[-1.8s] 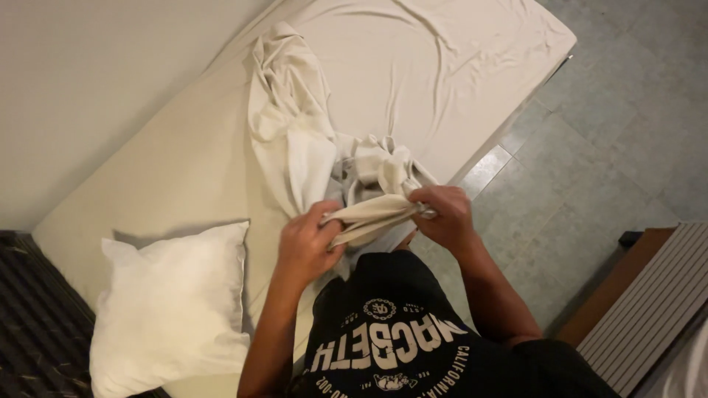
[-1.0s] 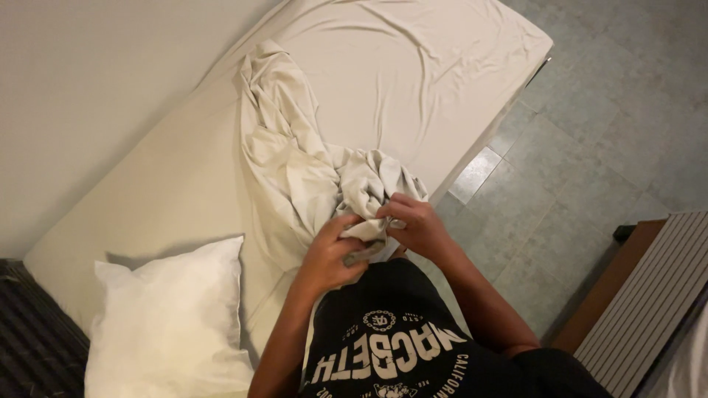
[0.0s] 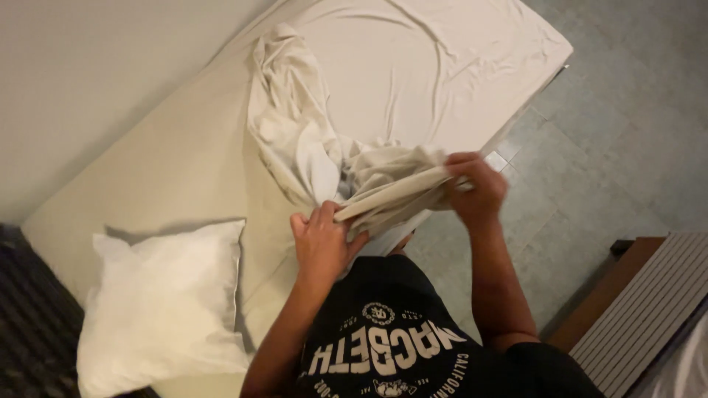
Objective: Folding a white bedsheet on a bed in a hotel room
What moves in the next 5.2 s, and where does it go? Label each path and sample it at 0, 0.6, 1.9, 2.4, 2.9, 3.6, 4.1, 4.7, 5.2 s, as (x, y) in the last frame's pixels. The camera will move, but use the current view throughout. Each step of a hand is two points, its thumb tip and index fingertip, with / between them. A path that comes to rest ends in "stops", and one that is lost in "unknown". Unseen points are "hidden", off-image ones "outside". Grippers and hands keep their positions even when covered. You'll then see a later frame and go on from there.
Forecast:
white bedsheet: (330, 166) (341, 173) (346, 164) (343, 171) (342, 168) (334, 172) (337, 162) stops
left hand: (366, 237)/(350, 224) (349, 248)/(338, 236) (260, 186)/(253, 185) (341, 245)/(351, 251) (238, 202)/(249, 206) (291, 229)/(292, 239) (304, 189)/(316, 188) (273, 197)/(245, 187) (308, 193)/(296, 191)
right hand: (446, 169)/(446, 176) (478, 166)/(472, 171) (484, 164)/(483, 163) (438, 163)/(433, 156) (447, 149)/(447, 142) (393, 215)/(383, 199) (350, 224)/(341, 214) (365, 206)/(356, 196) (361, 187)/(356, 184)

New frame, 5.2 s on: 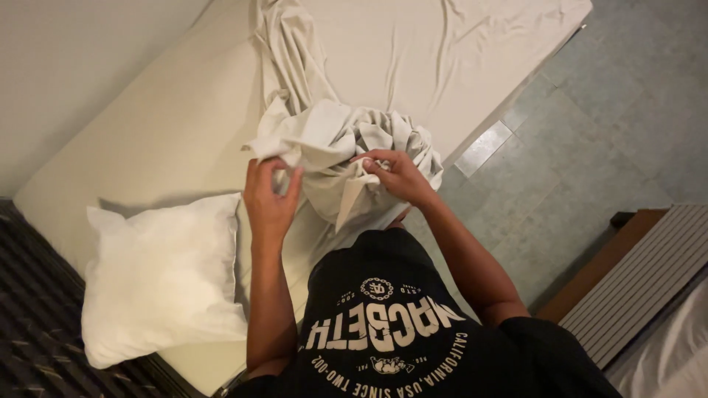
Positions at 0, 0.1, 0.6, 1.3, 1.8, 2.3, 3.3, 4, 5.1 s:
white bedsheet: (330, 135) (329, 135) (328, 140) (336, 133) (339, 131) (336, 131) (332, 131) (331, 136) (304, 147)
left hand: (301, 169)/(287, 168) (322, 182)/(305, 168) (333, 193)/(330, 185) (307, 180)/(304, 171) (341, 182)/(346, 181) (338, 184)/(340, 180) (342, 182)/(322, 162) (356, 198)/(355, 188) unknown
right hand: (357, 164)/(351, 160) (360, 160)/(354, 159) (370, 170)/(373, 139) (385, 161)/(393, 158) (348, 201)/(348, 184) (351, 196)/(350, 180) (363, 181)/(360, 177) (356, 186)/(355, 179) (682, 80)/(666, 73)

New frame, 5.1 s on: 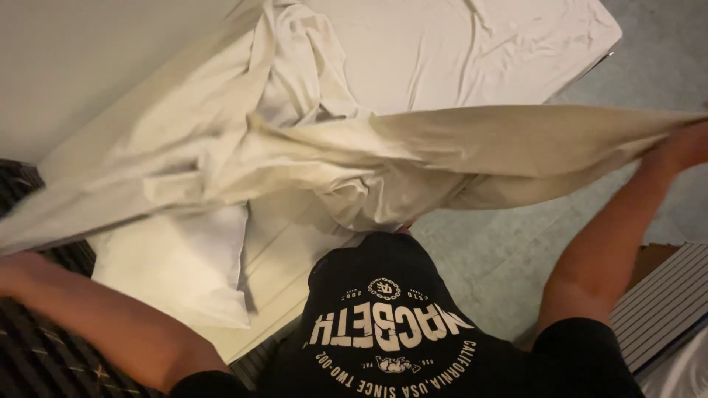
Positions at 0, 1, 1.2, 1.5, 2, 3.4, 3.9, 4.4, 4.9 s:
white bedsheet: (321, 146) (291, 156) (301, 157) (305, 160) (321, 161) hidden (327, 182) (334, 193) (330, 197)
right hand: (704, 119)/(689, 111) (641, 99)/(635, 104) (610, 100)/(605, 104) (507, 139)/(506, 142) (489, 144)/(485, 141) unknown

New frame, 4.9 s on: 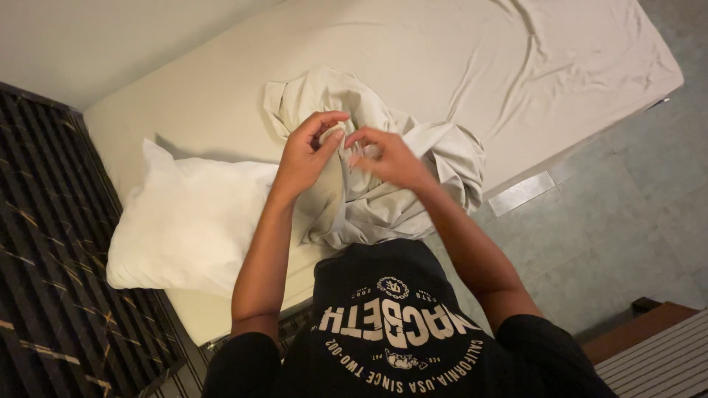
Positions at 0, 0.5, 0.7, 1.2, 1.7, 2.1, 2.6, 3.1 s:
left hand: (343, 134)/(347, 118) (349, 134)/(346, 121) (334, 127)/(333, 115) (344, 137)/(345, 121) (343, 135)/(344, 122) (344, 135)/(348, 133) (372, 155)/(373, 133) (365, 162)/(365, 139)
right hand: (352, 156)/(345, 142) (342, 152)/(349, 146) (345, 156)/(351, 150) (351, 149)/(348, 144) (353, 146)/(347, 139) (358, 155)/(360, 146) (365, 148)/(371, 136) (364, 155)/(371, 139)

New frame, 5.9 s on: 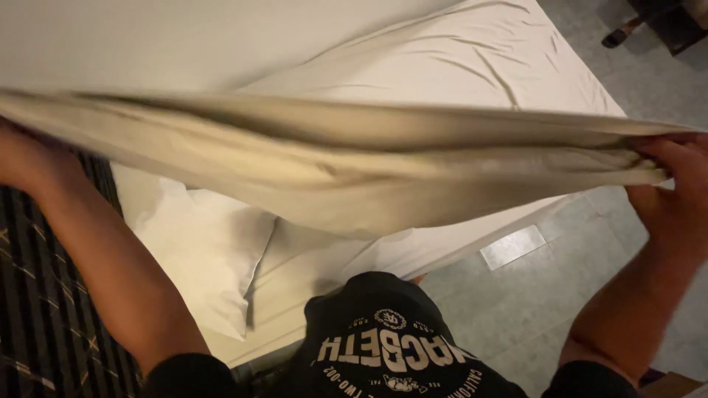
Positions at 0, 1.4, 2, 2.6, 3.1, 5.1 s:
white bedsheet: (360, 160) outside (386, 159) (381, 177) (384, 178) (450, 176)
left hand: outside outside (224, 258)/(223, 251) (251, 279)/(251, 276) (244, 273)/(240, 272) (379, 194)/(389, 183)
right hand: (624, 154)/(645, 142) outside (531, 268)/(525, 252) (492, 285)/(492, 283) (508, 250)/(505, 246) (690, 377)/(689, 393)

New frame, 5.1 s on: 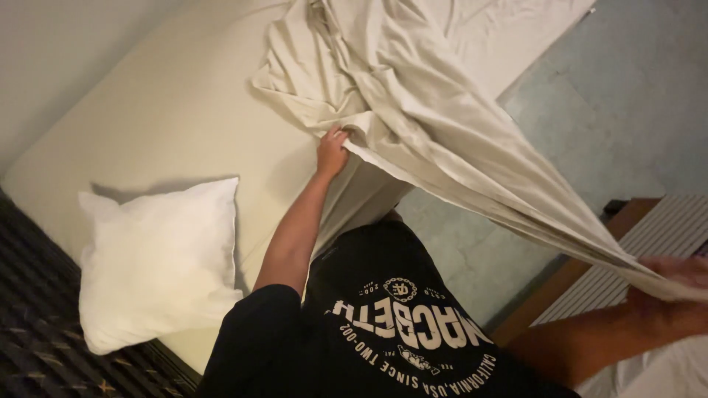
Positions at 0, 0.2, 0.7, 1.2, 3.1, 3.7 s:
white bedsheet: (415, 111) (401, 114) (399, 110) (389, 106) hidden hidden
left hand: (344, 147)/(351, 131) (339, 120)/(341, 117) (330, 48)/(328, 51) (330, 20)/(320, 10) unknown
right hand: (680, 255)/(683, 274) (648, 280)/(625, 278) (519, 263)/(506, 267) (482, 242)/(488, 255) unknown

